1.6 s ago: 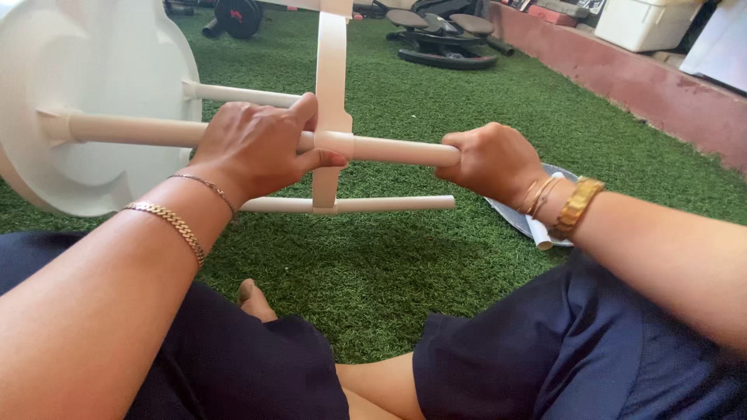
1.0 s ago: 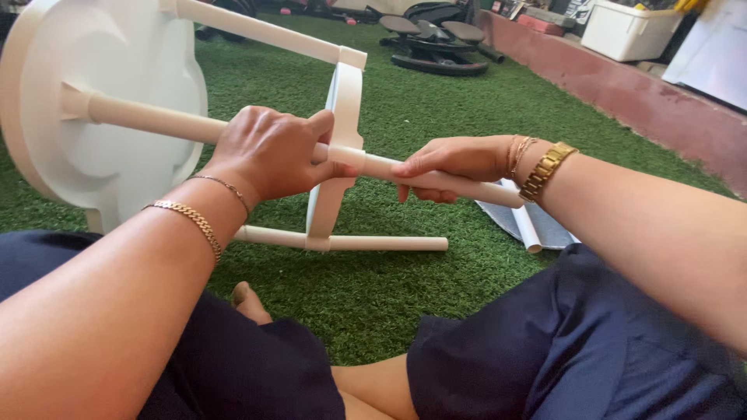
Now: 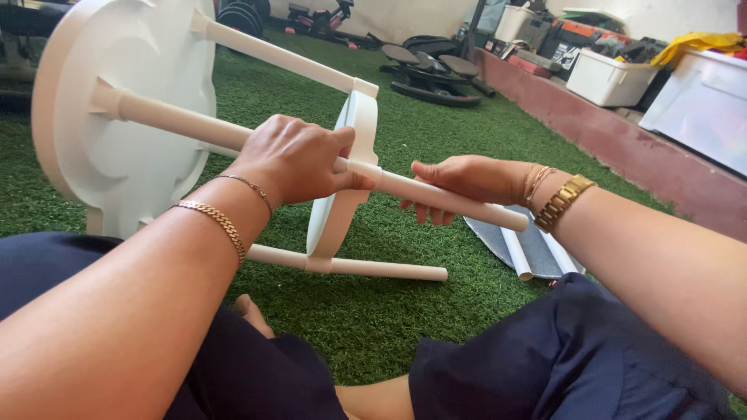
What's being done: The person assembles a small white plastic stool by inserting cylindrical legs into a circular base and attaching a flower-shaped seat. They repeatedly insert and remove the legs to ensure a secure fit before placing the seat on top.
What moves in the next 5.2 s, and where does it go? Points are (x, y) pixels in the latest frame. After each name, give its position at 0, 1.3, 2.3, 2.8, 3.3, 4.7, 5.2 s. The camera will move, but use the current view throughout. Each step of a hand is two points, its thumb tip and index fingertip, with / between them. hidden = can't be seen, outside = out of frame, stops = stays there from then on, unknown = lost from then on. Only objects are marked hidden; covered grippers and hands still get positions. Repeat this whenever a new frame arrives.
white plastic stool with flower-shaped seat and round base: (198, 134) (202, 139) (216, 140) (203, 146) (209, 136) (207, 139) (198, 134)
white cylindrical stool leg: (453, 203) (445, 219) (470, 230) (457, 228) (463, 207) (461, 200) (452, 198)
white cylindrical stool leg: (389, 271) (385, 281) (398, 285) (387, 290) (395, 280) (397, 275) (397, 274)
white cylindrical stool leg: (228, 135) (236, 131) (251, 138) (239, 140) (246, 134) (243, 131) (235, 129)
left hand: (374, 187)/(333, 164) (383, 190)/(335, 169) (393, 194)/(345, 165) (382, 197)/(342, 168) (386, 188)/(341, 164) stops
right hand: (417, 165)/(407, 207) (427, 161)/(444, 137) (507, 153)/(485, 112) (527, 146)/(506, 115) (538, 129)/(515, 108) (399, 201)/(409, 195) (446, 218)/(456, 211)

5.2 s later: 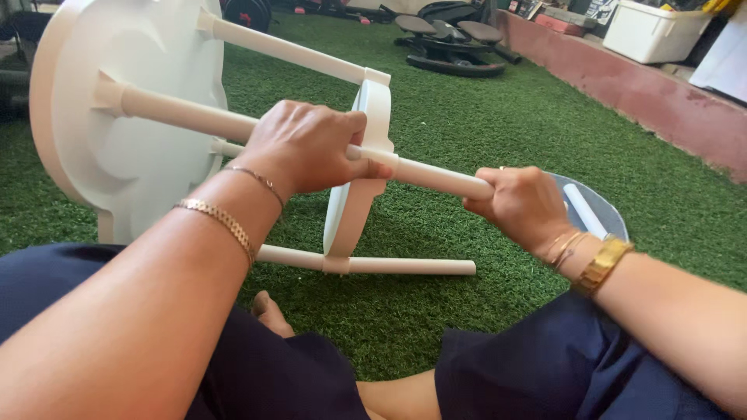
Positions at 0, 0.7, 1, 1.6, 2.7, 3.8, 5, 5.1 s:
white plastic stool with flower-shaped seat and round base: (198, 134) (198, 130) (202, 133) (204, 130) (208, 125) (183, 126) (188, 131) (166, 123)
white cylindrical stool leg: (467, 187) (458, 186) (462, 186) (587, 191) (548, 246) stops
white cylindrical stool leg: (412, 267) (412, 266) (414, 268) (416, 268) (404, 267) (437, 159) (485, 170) (560, 171)
white cylindrical stool leg: (236, 126) (237, 126) (240, 125) (243, 124) (239, 101) (282, 51) (291, 63) (269, 49)
left hand: (392, 174)/(349, 148) (392, 174)/(349, 149) (395, 174)/(352, 146) (387, 166)/(347, 147) (377, 155)/(343, 136) (336, 135)/(316, 121) (326, 138)/(320, 128) (321, 131)/(310, 123)
right hand: (464, 205)/(474, 196) (485, 206)/(477, 192) (483, 214)/(489, 197) (587, 202)/(589, 214) (412, 281)/(406, 264) (437, 183)/(439, 175) (486, 196)/(499, 193) (540, 194)/(552, 199)

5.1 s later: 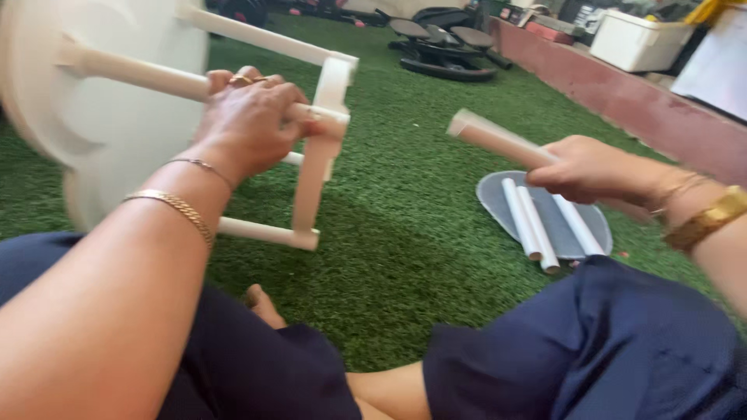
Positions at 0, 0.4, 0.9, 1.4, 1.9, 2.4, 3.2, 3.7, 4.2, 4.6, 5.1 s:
white plastic stool with flower-shaped seat and round base: (158, 111) (170, 118) (172, 124) (169, 122) (216, 134) (277, 106) (376, 142) (388, 165) (388, 165) (384, 159) (364, 140)
white cylindrical stool leg: (543, 160) (626, 206) (564, 218) (557, 221) (547, 226) (530, 233) stops
white cylindrical stool leg: (260, 39) (271, 44) (280, 47) (269, 47) (270, 52) (316, 71) (402, 105) (435, 142) (429, 137) (426, 141) (405, 122)
left hand: (312, 119)/(302, 113) (321, 140)/(305, 130) (326, 141)/(308, 127) (336, 144)/(323, 117) (148, 27)/outside (162, 35)/(168, 58) (288, 80)/(276, 61) (324, 104)/(313, 82) (326, 129)/(313, 85) (327, 132)/(309, 79) (300, 108)/(275, 54)
right hand: (524, 182)/(536, 187) (612, 202)/(613, 210) (561, 225)/(569, 220) (419, 131)/(417, 144) (346, 114)/(338, 103) (394, 117)/(394, 98) (514, 162)/(504, 156) (356, 142)/(386, 157) (354, 140)/(362, 132) (346, 132)/(369, 137) (327, 107)/(342, 110)

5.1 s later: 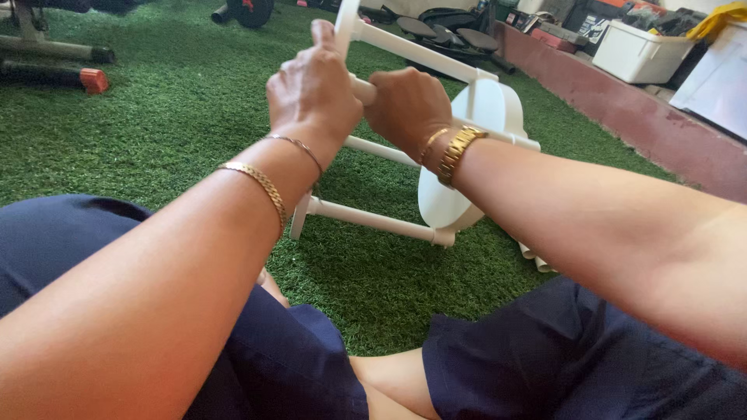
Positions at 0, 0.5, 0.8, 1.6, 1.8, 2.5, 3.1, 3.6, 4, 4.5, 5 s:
white plastic stool with flower-shaped seat and round base: (397, 131) (369, 115) (372, 124) (388, 149) (371, 146) (383, 147) (351, 145) stops
white cylindrical stool leg: (438, 117) (419, 82) (419, 47) hidden hidden (448, 60) (424, 33) (439, 49) (426, 43) stops
left hand: (340, 94)/(323, 39) (339, 54)/(311, 27) outside/(294, 11) outside outside outside (500, 114)/(486, 86) (520, 100)/(472, 95) (486, 111)/(482, 79) (501, 111)/(478, 102) (494, 97)/(482, 76)
right hand: (364, 96)/(377, 100) (339, 56)/(356, 61) (336, 42)/(357, 32) (351, 35)/(366, 28) (362, 18)/(364, 8) (503, 123)/(517, 101) (537, 98)/(515, 100) (534, 100)/(518, 93) (535, 99)/(515, 96) (539, 96)/(521, 92) (527, 90)/(510, 86)

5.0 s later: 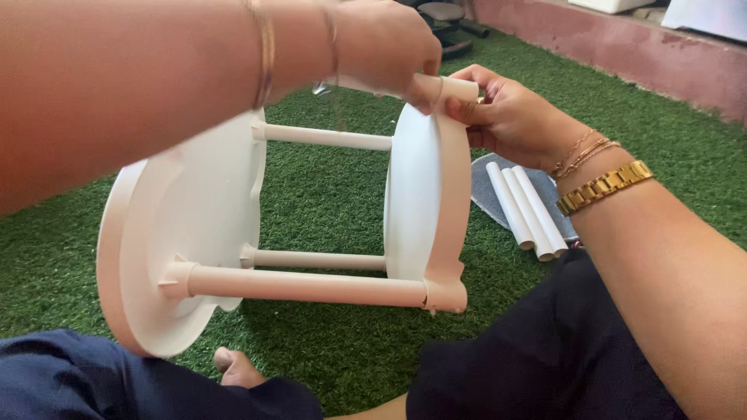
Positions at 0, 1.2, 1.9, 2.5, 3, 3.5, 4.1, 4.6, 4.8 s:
white plastic stool with flower-shaped seat and round base: (280, 198) (286, 188) (291, 191) (299, 165) (270, 165) (280, 170) (290, 186) (276, 163) (287, 200)
white cylindrical stool leg: (338, 76) (329, 74) (502, 61) (517, 203) (488, 190) (492, 213) (507, 204) (487, 192) (477, 186)
left hand: (424, 110)/(409, 88) (425, 92)/(393, 107) (299, 60)/(277, 58) (206, 80)/(173, 59) (130, 124)/(130, 105) (161, 126)/(168, 95) (233, 113)/(212, 63) (186, 86)/(192, 57) (208, 116)/(209, 102)
right hand: (449, 101)/(439, 94) (458, 100)/(446, 93) (534, 42)/(501, 56) (512, 206)/(521, 200) (499, 213)/(512, 193) (482, 238)/(498, 212) (499, 228)/(504, 212) (440, 133)/(452, 109) (311, 203)/(333, 181)

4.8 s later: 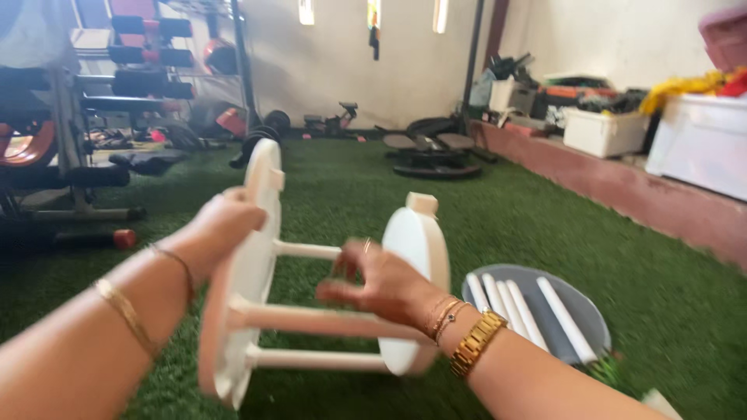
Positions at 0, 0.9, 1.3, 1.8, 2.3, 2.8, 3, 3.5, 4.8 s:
white plastic stool with flower-shaped seat and round base: (309, 286) (341, 263) (334, 282) (340, 278) (330, 300) (328, 303) (326, 299) (314, 301) (291, 294)
left hand: (262, 219)/(264, 206) (252, 257)/(243, 225) (256, 253)/(249, 236) (266, 262)/(252, 246) (268, 247)/(245, 227) (258, 231)/(247, 211) (257, 234)/(249, 215) (247, 238)/(239, 212) (221, 194)/(210, 187)
right hand: (329, 295)/(348, 277) (294, 285)/(311, 286) (290, 296)/(309, 295) (283, 281)/(297, 290) (268, 283)/(295, 281) (264, 277)/(287, 286) (274, 287)/(297, 279) (260, 292)/(287, 295) (236, 238)/(243, 229)

